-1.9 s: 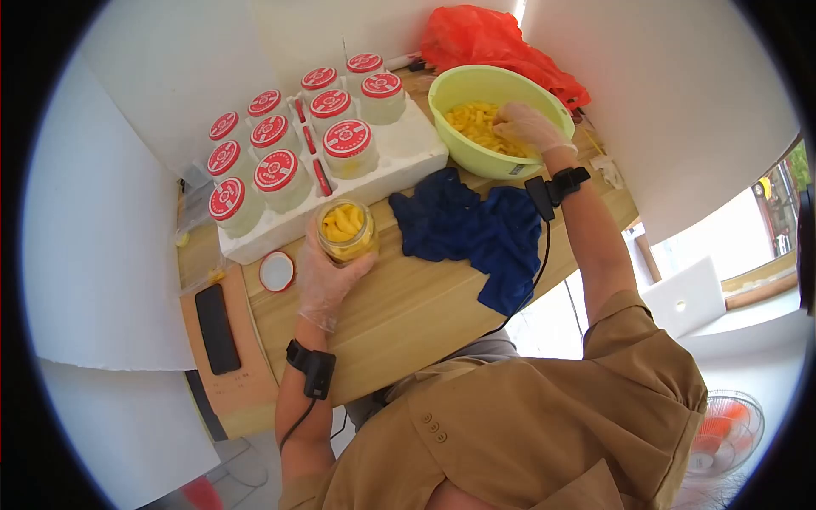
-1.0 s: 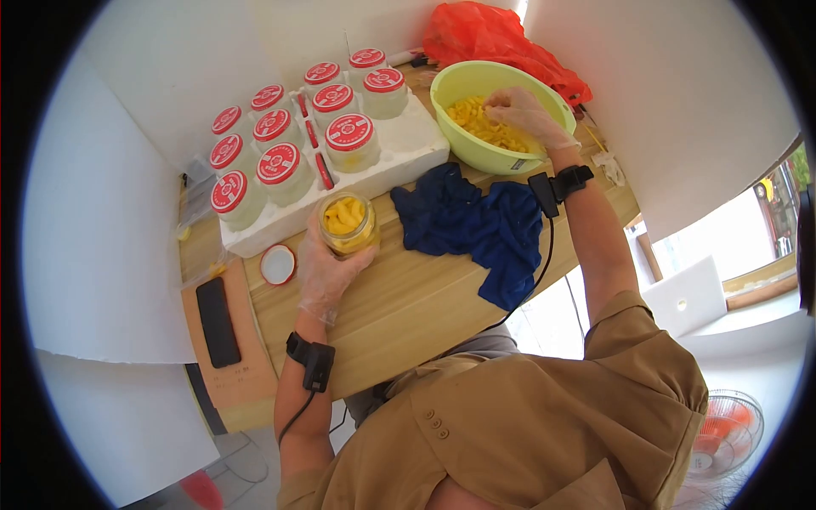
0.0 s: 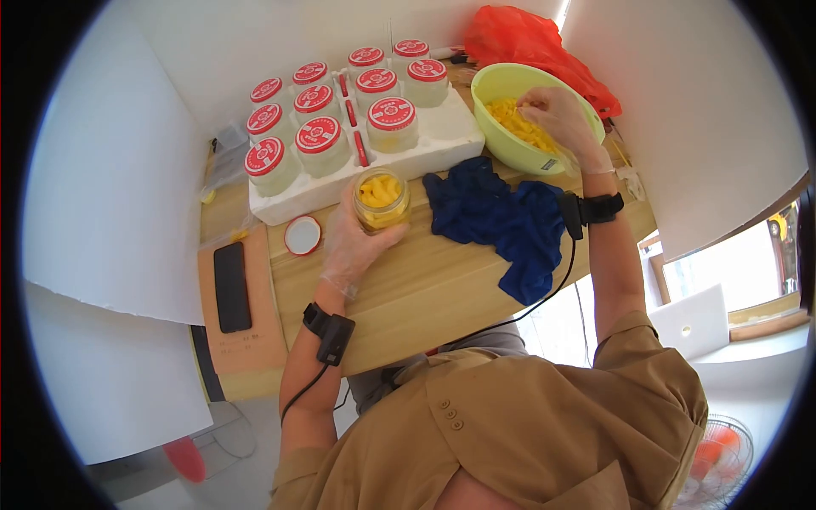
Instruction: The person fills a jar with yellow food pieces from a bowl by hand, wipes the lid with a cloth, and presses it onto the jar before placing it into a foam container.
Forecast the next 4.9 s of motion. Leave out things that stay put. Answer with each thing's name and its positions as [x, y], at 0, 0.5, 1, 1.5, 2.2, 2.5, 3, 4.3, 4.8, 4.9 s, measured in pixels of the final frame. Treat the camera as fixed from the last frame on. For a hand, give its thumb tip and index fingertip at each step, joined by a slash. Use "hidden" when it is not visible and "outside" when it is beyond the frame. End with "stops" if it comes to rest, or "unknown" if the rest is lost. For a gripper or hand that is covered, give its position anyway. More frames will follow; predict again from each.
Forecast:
open glass jar of yellow food: [381, 199] [381, 199] [381, 200] [383, 198] [381, 197] [386, 196] [388, 199] [369, 210] stops
yellow food piece: [525, 106] [377, 176] hidden hidden hidden hidden hidden hidden hidden hidden
left hand: [403, 227]/[367, 177] [405, 228]/[366, 177] [406, 228]/[365, 177] [406, 228]/[367, 174] [402, 225]/[369, 176] [407, 224]/[371, 174] [407, 226]/[371, 174] [388, 235]/[365, 203] [396, 229]/[376, 201] [394, 231]/[374, 206]
right hand: [523, 109]/[521, 107] [390, 172]/[386, 168] [380, 185]/[376, 177] [394, 169]/[388, 163] [542, 107]/[537, 102] [521, 115]/[519, 111] [541, 107]/[533, 107] [556, 145]/[546, 133] [549, 136]/[543, 130] [547, 143]/[539, 137]

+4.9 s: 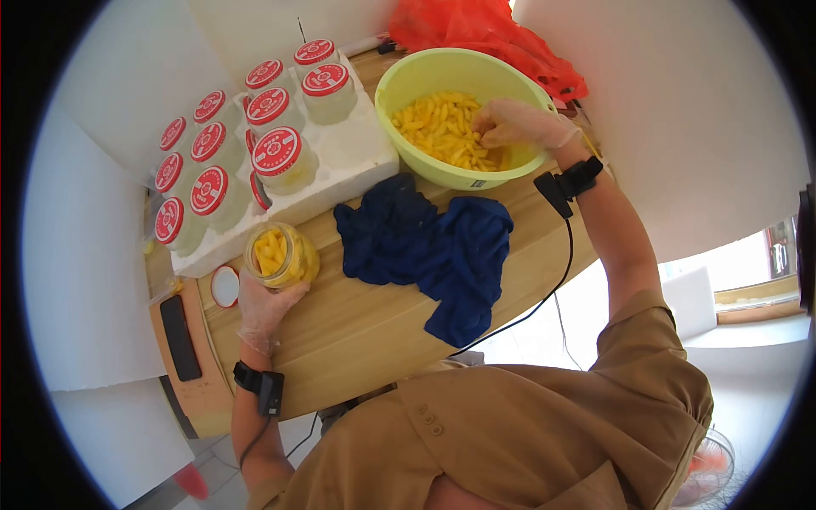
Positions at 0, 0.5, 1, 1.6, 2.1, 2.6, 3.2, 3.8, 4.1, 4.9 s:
yellow food piece: hidden hidden hidden [445, 122] [434, 114] [265, 243] [270, 267] [271, 265] [257, 265] hidden
left hand: [305, 280]/[284, 251] [311, 283]/[292, 252] [312, 285]/[283, 237] stops
right hand: [486, 145]/[478, 137] [476, 114]/[478, 119] [464, 124]/[464, 122] [441, 123]/[445, 121] [433, 120]/[434, 111] [273, 246]/[264, 235] [274, 260]/[268, 254] [276, 259]/[269, 253] [269, 254]/[263, 249] [381, 254]/[368, 223]

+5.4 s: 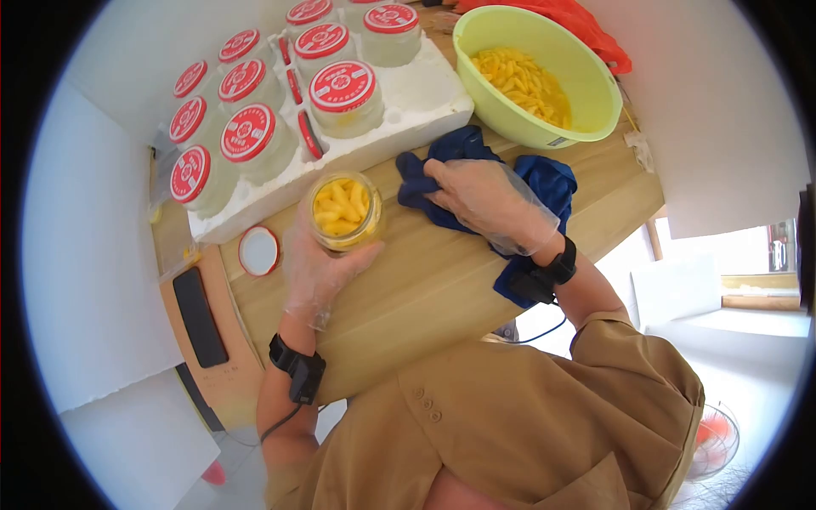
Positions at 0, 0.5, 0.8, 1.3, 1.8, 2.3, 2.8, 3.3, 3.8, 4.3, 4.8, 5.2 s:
dark blue cloth: [491, 204] [515, 191] [516, 188] [508, 190] [501, 201] [489, 202] [474, 211] [486, 198] [475, 190] stops
left hand: [378, 247]/[337, 191] [377, 246]/[342, 205] [378, 247]/[351, 207] [379, 246]/[354, 210] [378, 246]/[345, 204] [378, 246]/[341, 192] [380, 247]/[341, 191] [381, 248]/[335, 190] [378, 248]/[335, 188] [361, 250]/[301, 184] [213, 236]/[209, 224] [277, 267]/[235, 243]
right hand: [434, 197]/[439, 181] [440, 210]/[432, 193] [432, 199]/[423, 180] [424, 208]/[429, 196] [438, 204]/[424, 181] [435, 198]/[437, 185] [423, 180]/[413, 155] [395, 197]/[377, 163] [397, 208]/[379, 179] [395, 207]/[382, 188] stops

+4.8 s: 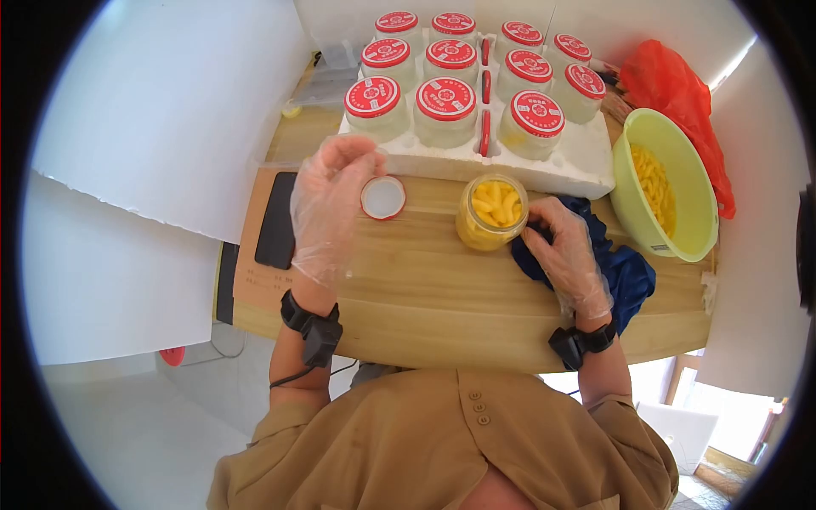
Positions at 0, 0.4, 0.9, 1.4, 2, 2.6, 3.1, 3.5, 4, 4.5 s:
red jar lid with white inside: [383, 198] [384, 196] [395, 198] [408, 208] [413, 214] [416, 243] [468, 298] [523, 273] [496, 255] [492, 255]
dark blue cloth: [597, 250] [594, 247] [595, 247] [595, 254] [595, 255] [567, 262] [575, 258] [584, 265] stops
left hand: [374, 158]/[373, 147] [397, 220]/[371, 178] [411, 216]/[386, 170] [424, 233]/[403, 172] [426, 244]/[407, 173] [430, 270]/[437, 209] [468, 331]/[492, 272] [535, 312]/[544, 246] [515, 273]/[515, 222] [507, 265]/[513, 223]
right hand: [527, 232]/[525, 212] [526, 231]/[524, 211] [527, 231]/[526, 212] [526, 232]/[526, 212] [527, 233]/[526, 214] [557, 211]/[555, 197] [613, 214]/[612, 205] [589, 226]/[601, 228] [587, 211]/[584, 201] [584, 225]/[587, 211]

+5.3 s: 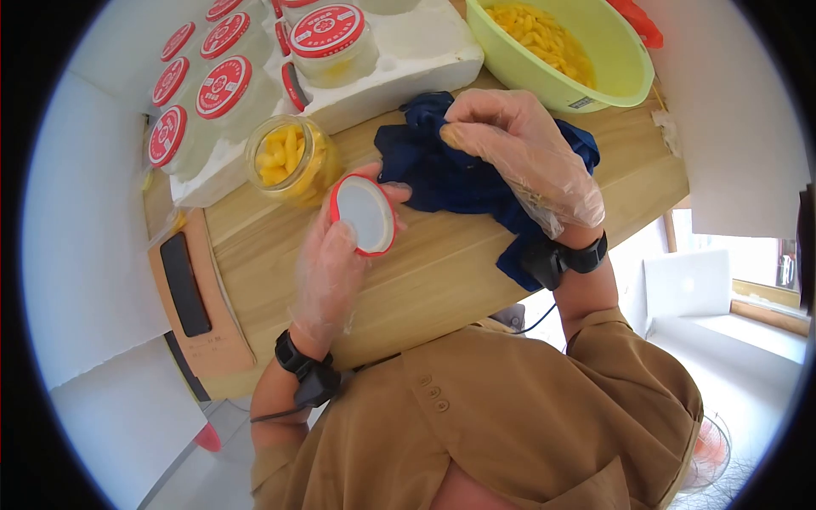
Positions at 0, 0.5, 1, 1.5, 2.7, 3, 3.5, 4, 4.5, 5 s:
dark blue cloth: [478, 172] [504, 154] [489, 158] [491, 155] [498, 159] [496, 156] [498, 156] [505, 154] [511, 159] [505, 154]
left hand: [351, 214]/[375, 167] [319, 204]/[372, 173] [324, 203]/[364, 179] [378, 224]/[356, 172] [398, 254]/[354, 166] [391, 239]/[360, 162] [378, 229]/[363, 169] [399, 243]/[357, 160] [331, 202]/[371, 171] [310, 200]/[351, 172]
right hand: [451, 136]/[445, 141] [394, 198]/[392, 186] [397, 214]/[370, 186] [401, 216]/[390, 200] [411, 238]/[403, 242] [394, 227]/[375, 224] [389, 198]/[388, 191] [406, 212]/[411, 209] [397, 186]/[388, 170] [392, 199]/[374, 176]

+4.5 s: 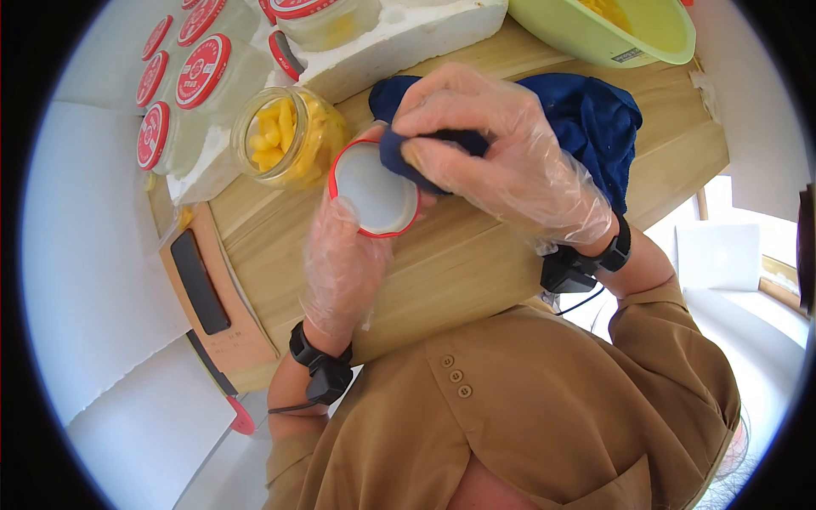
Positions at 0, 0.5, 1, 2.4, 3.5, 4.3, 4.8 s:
dark blue cloth: [558, 120] [547, 114] [540, 112] [552, 118] [538, 119] [547, 117] [537, 120]
left hand: [336, 185]/[384, 141] [313, 183]/[361, 145] [337, 185]/[376, 137] [304, 177]/[390, 148] [332, 182]/[385, 145] [317, 171]/[386, 143] [316, 184]/[375, 154]
right hand: [416, 158]/[404, 139] [413, 172]/[388, 147] [403, 187]/[368, 157] [433, 173]/[408, 163] [419, 211]/[415, 216] [420, 166]/[396, 154] [406, 210]/[386, 203]

